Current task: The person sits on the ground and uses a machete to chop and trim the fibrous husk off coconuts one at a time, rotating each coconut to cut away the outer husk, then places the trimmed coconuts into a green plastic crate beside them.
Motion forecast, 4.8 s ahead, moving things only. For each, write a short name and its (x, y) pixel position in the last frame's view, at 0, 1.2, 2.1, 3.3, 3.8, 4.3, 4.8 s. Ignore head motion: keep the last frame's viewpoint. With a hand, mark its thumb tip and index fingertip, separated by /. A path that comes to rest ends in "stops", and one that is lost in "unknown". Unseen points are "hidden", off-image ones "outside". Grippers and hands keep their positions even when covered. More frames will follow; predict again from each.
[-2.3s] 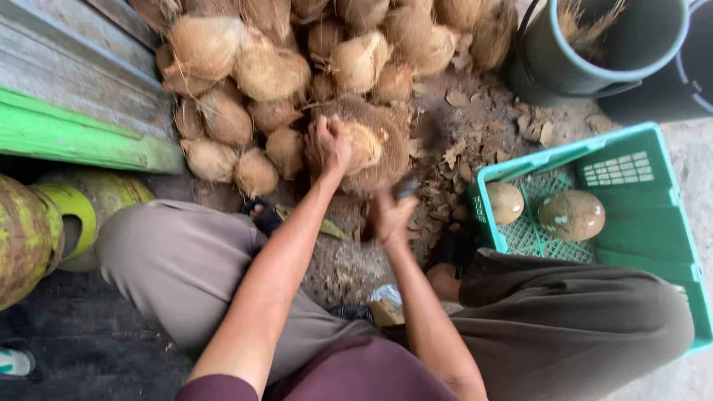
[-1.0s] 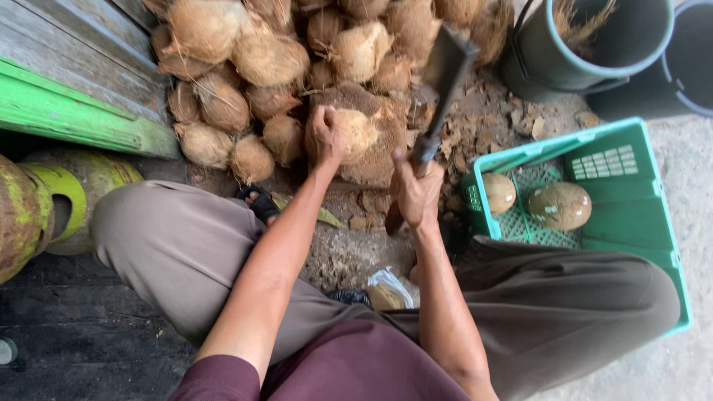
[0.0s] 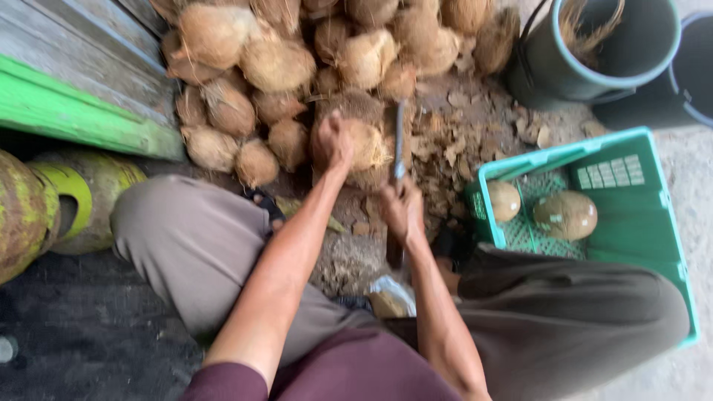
coconut: (359, 148) (362, 142) (359, 135) (353, 139) (333, 146) (333, 142) (334, 128)
machete with wooden handle: (399, 170) (410, 168) (456, 148) (425, 145) (402, 136) stops
piece of coconut husk: hidden hidden hidden (373, 136) (373, 136) (362, 140) (350, 159)
left hand: (326, 107)/(337, 123) (343, 116)/(345, 122) (345, 107)/(346, 121) (351, 113)/(344, 116) (316, 123)/(325, 121) (316, 119)/(320, 108) (336, 116)/(323, 100)
right hand: (384, 182)/(388, 190) (385, 171)/(391, 185) (420, 152)/(420, 172) (403, 153)/(405, 169) (400, 161)/(413, 139) (363, 155)/(354, 112) (351, 176)/(358, 153)

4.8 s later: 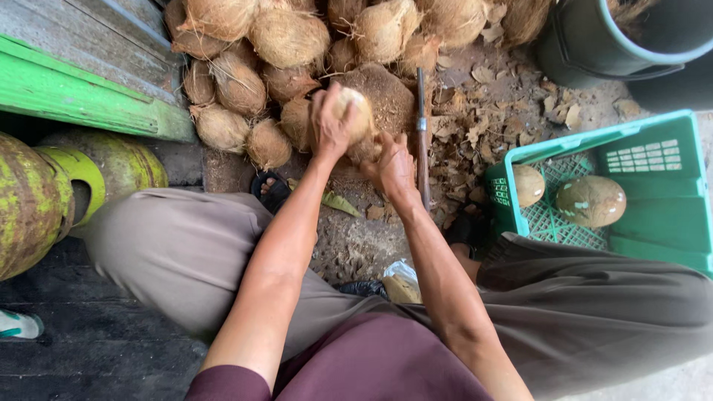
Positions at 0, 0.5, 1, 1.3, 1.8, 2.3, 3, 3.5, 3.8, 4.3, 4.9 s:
coconut: (349, 116) (351, 115) (360, 129) (356, 125) (357, 125) (363, 121) stops
machete with wooden handle: (422, 125) (422, 125) (422, 125) (419, 121) (458, 119) (439, 149) (405, 161) (424, 148) (410, 157) (430, 144) (407, 161)
piece of coconut husk: (368, 151) (535, 98) (639, 3) (639, 3) (639, 3) (639, 3) (639, 3) (639, 3) (639, 3) hidden hidden
left hand: (352, 103)/(337, 86) (360, 102)/(338, 81) (370, 108)/(325, 101) (356, 106)/(344, 103) (347, 94)/(339, 98) (357, 89)/(347, 100) (361, 89)/(353, 103) (365, 89)/(359, 100) (364, 90)/(352, 99) (356, 94)/(351, 103) (356, 94)/(351, 101)
right hand: (367, 167)/(375, 143) (533, 99)/(569, 70) (451, 137)/(475, 130) (406, 151)/(429, 137) (436, 151)/(444, 146) (420, 163)/(423, 165) (393, 170)/(396, 179) (407, 155)/(412, 173) (398, 158)/(404, 174) (407, 155)/(411, 172) (391, 164)/(396, 181)

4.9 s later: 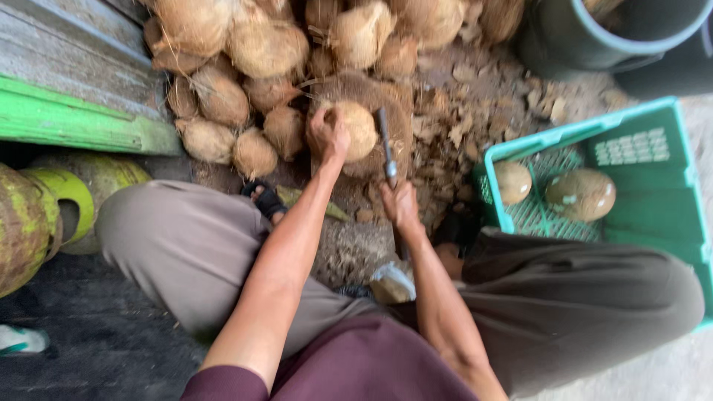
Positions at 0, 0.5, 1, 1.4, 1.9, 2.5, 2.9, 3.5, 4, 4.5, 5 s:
machete with wooden handle: (390, 169) (409, 150) (421, 153) (415, 151) (416, 144) (411, 147) (402, 165) (432, 151) (397, 163) (393, 163) (392, 167)
left hand: (338, 105)/(335, 112) (336, 101)/(330, 105) (337, 107)/(337, 111) (332, 103)/(333, 112) (342, 104)/(339, 111) (350, 106)/(338, 112) (348, 94)/(344, 99) (348, 96)/(340, 103) (348, 97)/(350, 106) (349, 100)/(337, 107) (347, 99)/(339, 108)
right hand: (376, 172)/(382, 190) (393, 158)/(399, 177) (398, 162)/(397, 179) (392, 165)/(394, 178) (395, 158)/(400, 180) (393, 156)/(400, 162) (386, 172)/(391, 183) (405, 159)/(407, 181) (378, 169)/(383, 178) (376, 171)/(381, 186) (380, 177)/(385, 190)

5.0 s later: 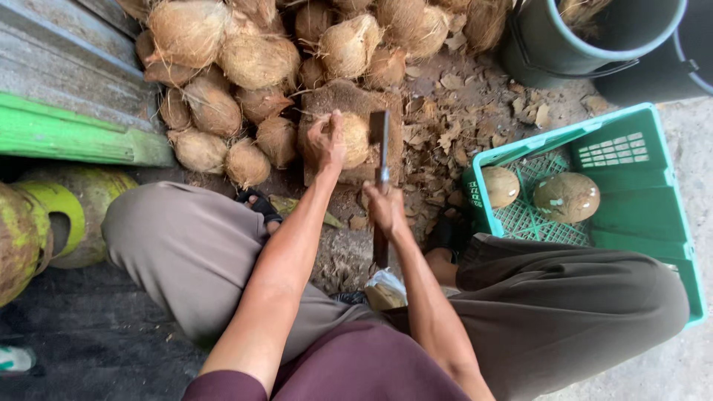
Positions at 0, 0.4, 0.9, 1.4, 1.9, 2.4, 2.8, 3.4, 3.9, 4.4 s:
machete with wooden handle: (382, 175) (379, 177) (399, 171) (376, 171) (380, 164) (378, 168) (380, 173) (392, 173) (379, 167) (374, 166)
right hand: (371, 185)/(376, 197) (362, 188)/(372, 204) (378, 170)/(381, 190) (357, 177)/(362, 193) (361, 174)/(369, 190) (365, 184)/(373, 201) (367, 189)/(377, 202) (374, 178)/(376, 193) (363, 181)/(372, 198) (367, 177)/(374, 191)

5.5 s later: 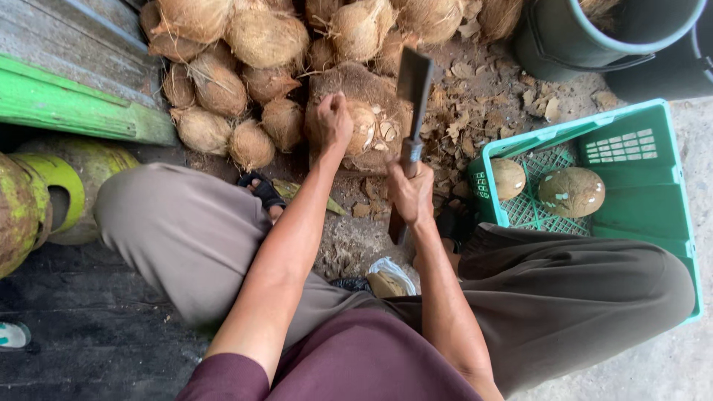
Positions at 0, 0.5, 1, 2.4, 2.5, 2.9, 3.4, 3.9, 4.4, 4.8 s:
machete with wooden handle: (411, 150) (422, 153) (386, 159) (390, 159) (391, 154) (401, 151) (406, 148) (413, 141) (404, 142) (403, 151)
left hand: (338, 94)/(344, 106) (339, 102)/(348, 112) (340, 98)/(347, 109) (354, 91)/(345, 102) (357, 101)/(342, 112) (350, 103)/(343, 102) (342, 93)/(350, 106) (340, 97)/(345, 115) (352, 96)/(343, 114) (339, 103)/(336, 107)
right hand: (390, 163)/(394, 181) (396, 157)/(397, 177) (378, 170)/(378, 177) (375, 172)/(379, 187) (375, 168)/(382, 180) (384, 163)/(388, 166) (389, 156)/(395, 174) (392, 150)/(397, 173) (386, 150)/(396, 170) (386, 159)/(391, 175)

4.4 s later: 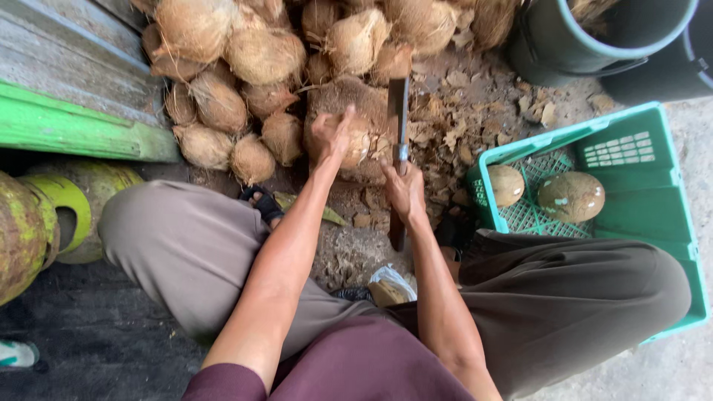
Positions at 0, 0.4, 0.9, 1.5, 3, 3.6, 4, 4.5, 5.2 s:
machete with wooden handle: (400, 153) (399, 162) (404, 159) (386, 167) (379, 171) (399, 163) (406, 166) (376, 170) (378, 168)
left hand: (348, 110)/(340, 126) (335, 116)/(333, 120) (331, 109)/(336, 122) (336, 106)/(338, 118) (313, 110)/(317, 124) (338, 111)/(337, 118) (328, 112)/(333, 125) (329, 113)/(332, 122) (335, 111)/(332, 122)
right hand: (383, 161)/(393, 180) (383, 170)/(388, 186) (383, 165)/(387, 181) (372, 173)/(384, 190) (363, 187)/(375, 195) (377, 168)/(384, 189) (379, 165)/(384, 188) (359, 183)/(368, 198) (364, 181)/(376, 194)

